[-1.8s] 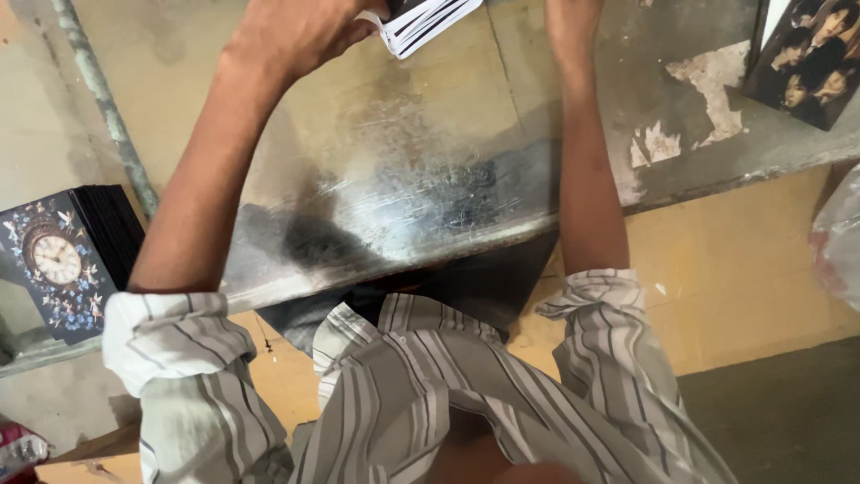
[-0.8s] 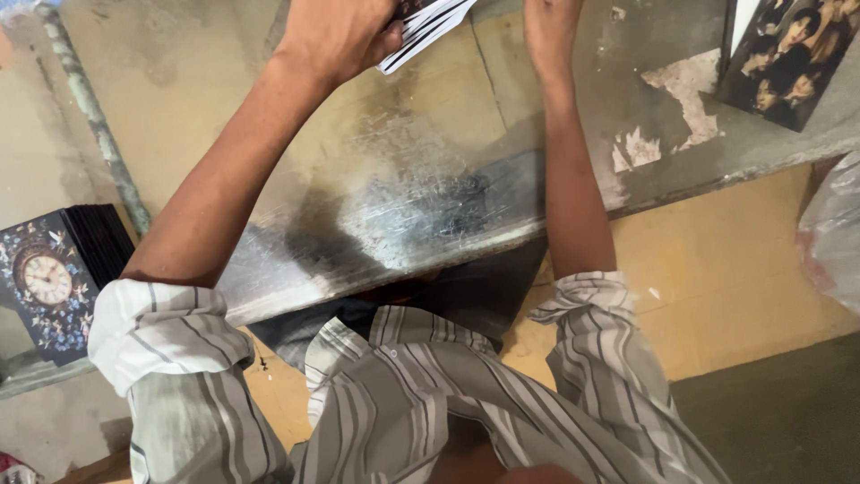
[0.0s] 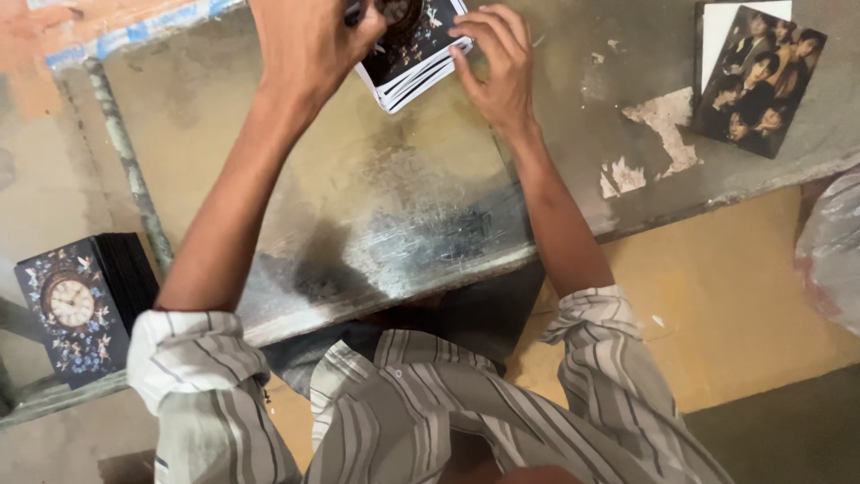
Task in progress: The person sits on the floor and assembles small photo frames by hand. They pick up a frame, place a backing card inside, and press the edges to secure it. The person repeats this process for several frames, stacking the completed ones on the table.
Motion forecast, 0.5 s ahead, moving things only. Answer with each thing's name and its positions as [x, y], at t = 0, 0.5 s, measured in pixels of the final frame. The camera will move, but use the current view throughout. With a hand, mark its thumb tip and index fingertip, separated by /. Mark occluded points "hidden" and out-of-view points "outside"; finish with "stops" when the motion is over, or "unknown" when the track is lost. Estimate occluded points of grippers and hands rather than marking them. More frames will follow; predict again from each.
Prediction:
clock-print cover with cardboard backing: [407, 30] [399, 122]
left hand: [365, 15]/[359, 0] [393, 210]/[387, 199]
right hand: [454, 45]/[459, 28] [476, 148]/[462, 144]

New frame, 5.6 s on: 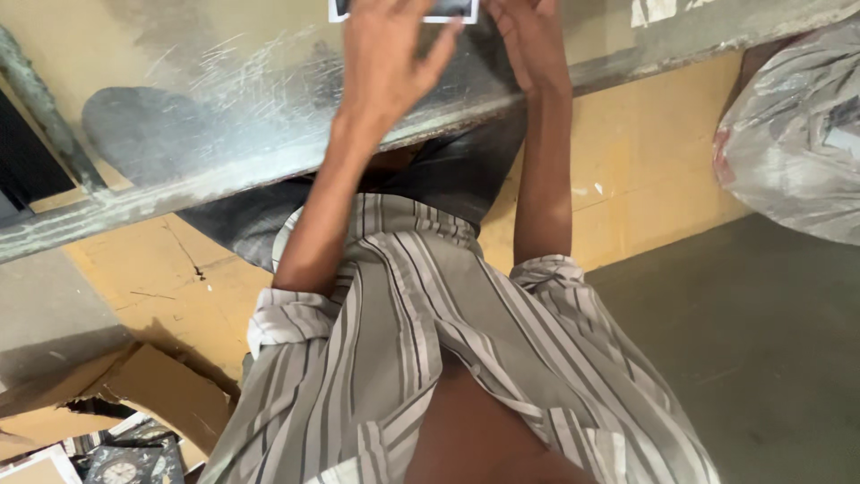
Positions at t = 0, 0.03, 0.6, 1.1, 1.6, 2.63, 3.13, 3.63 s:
clock-print cover with cardboard backing: [403, 7] [401, 7] [395, 3] [399, 9] outside outside [206, 107] [273, 150]
left hand: [466, 37]/outside [466, 37]/outside [468, 29]/[461, 14] [472, 23]/[463, 18] [467, 22]/[457, 18] outside [10, 222]/[45, 193] [108, 201]/[148, 183]
right hand: outside outside [472, 31]/outside [471, 32]/outside [472, 27]/outside outside unknown

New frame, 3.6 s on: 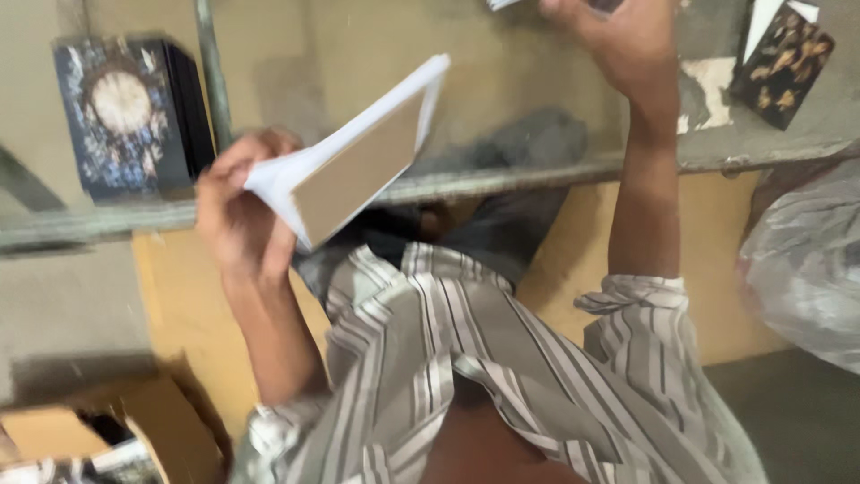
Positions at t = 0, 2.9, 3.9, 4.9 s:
clock-print cover with cardboard backing: [352, 161] [400, 119] [404, 145] [421, 130]
left hand: [239, 171]/[263, 169] [400, 136]/[348, 105] [302, 82]/[305, 58] [395, 114]/[394, 110]
right hand: [550, 1]/outside [411, 130]/[460, 84] [460, 172]/[464, 167] [437, 112]/[441, 105]

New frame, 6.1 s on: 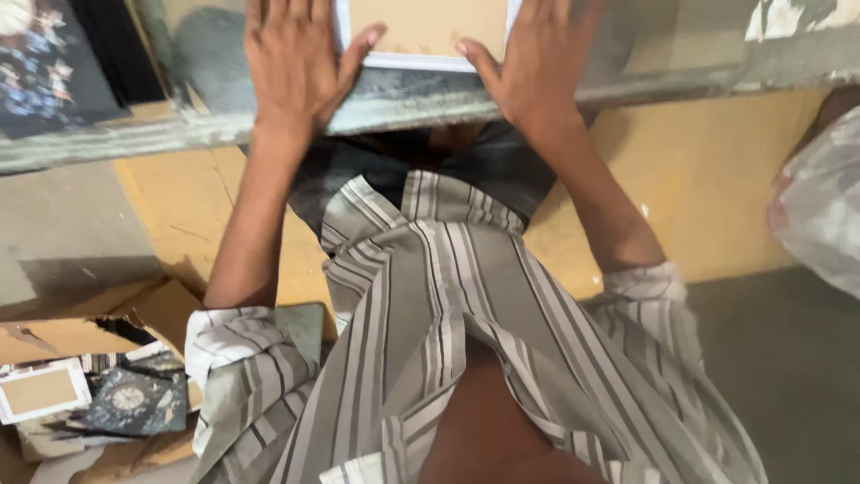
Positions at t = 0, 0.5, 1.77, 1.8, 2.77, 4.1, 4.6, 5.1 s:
clock-print cover with cardboard backing: [427, 20] [403, 39] [431, 72] [432, 72] [427, 77] [420, 80] [427, 67] outside
left hand: [379, 33]/outside [372, 4]/[345, 23] outside/[403, 3] outside [415, 63]/outside unknown
right hand: [462, 44]/outside [435, 66]/outside outside outside [439, 74]/outside [437, 77]/outside [426, 120]/outside [462, 75]/outside

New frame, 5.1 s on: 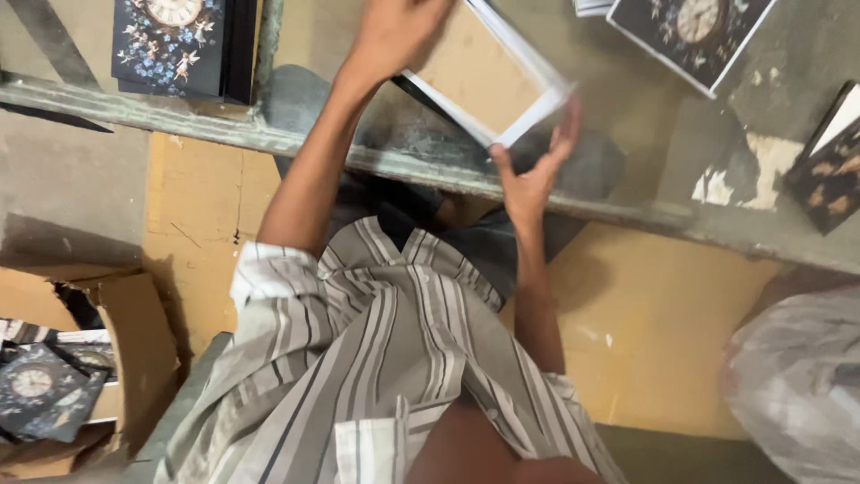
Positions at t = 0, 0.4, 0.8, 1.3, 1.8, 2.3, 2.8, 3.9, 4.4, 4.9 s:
clock-print cover with cardboard backing: [481, 70] [531, 109] [511, 127] [513, 126] [505, 123] [490, 127] [498, 123] [434, 95] [423, 82] [402, 84]
left hand: outside [458, 152]/[458, 124] [458, 149]/[455, 139] [459, 147]/[452, 150] [460, 145]/[448, 149] [454, 140]/[447, 143] [458, 145]/[449, 148] [402, 43]/[416, 84] [410, 36]/[405, 61] [393, 84]/[383, 28]
right hand: [490, 145]/[572, 105] [557, 130]/[558, 112] [532, 130]/[535, 113] [536, 131]/[541, 115] [532, 130]/[537, 117] [534, 123]/[549, 106] [528, 131]/[533, 122] [494, 59]/[477, 72] [478, 57]/[473, 57] [450, 76]/[455, 68]

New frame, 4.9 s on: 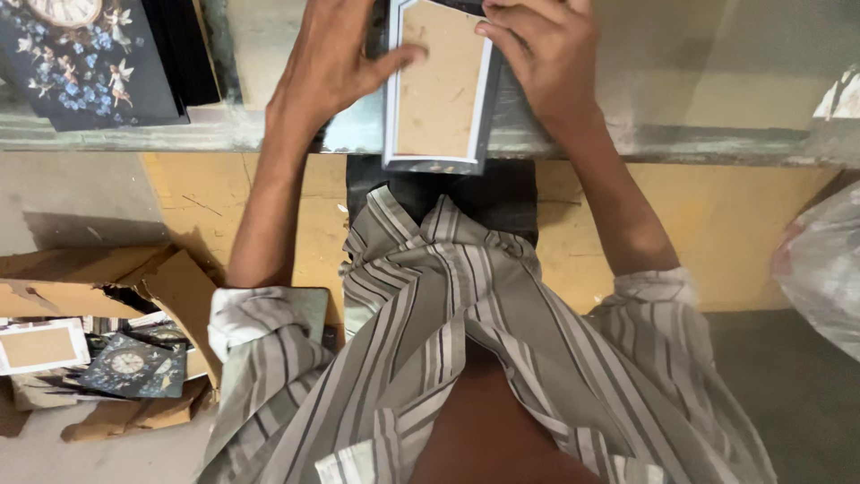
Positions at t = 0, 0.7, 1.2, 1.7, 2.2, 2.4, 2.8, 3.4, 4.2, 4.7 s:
clock-print cover with cardboard backing: [439, 81] [431, 103] [425, 96] [423, 87] [425, 84] [403, 101] [73, 27] [83, 31] stops
clock-print cover with cardboard backing: hidden hidden hidden hidden hidden outside outside [847, 13] [470, 141] [445, 48]
left hand: [418, 59]/outside [415, 81]/[421, 25] [458, 46]/[446, 35] unknown
right hand: [488, 28]/[495, 16] [440, 115]/[441, 32] [434, 107]/[442, 40] [453, 93]/[528, 6] [427, 148]/[512, 7] [422, 152]/[504, 30] outside outside [515, 119]/[524, 85] [498, 10]/[505, 3]

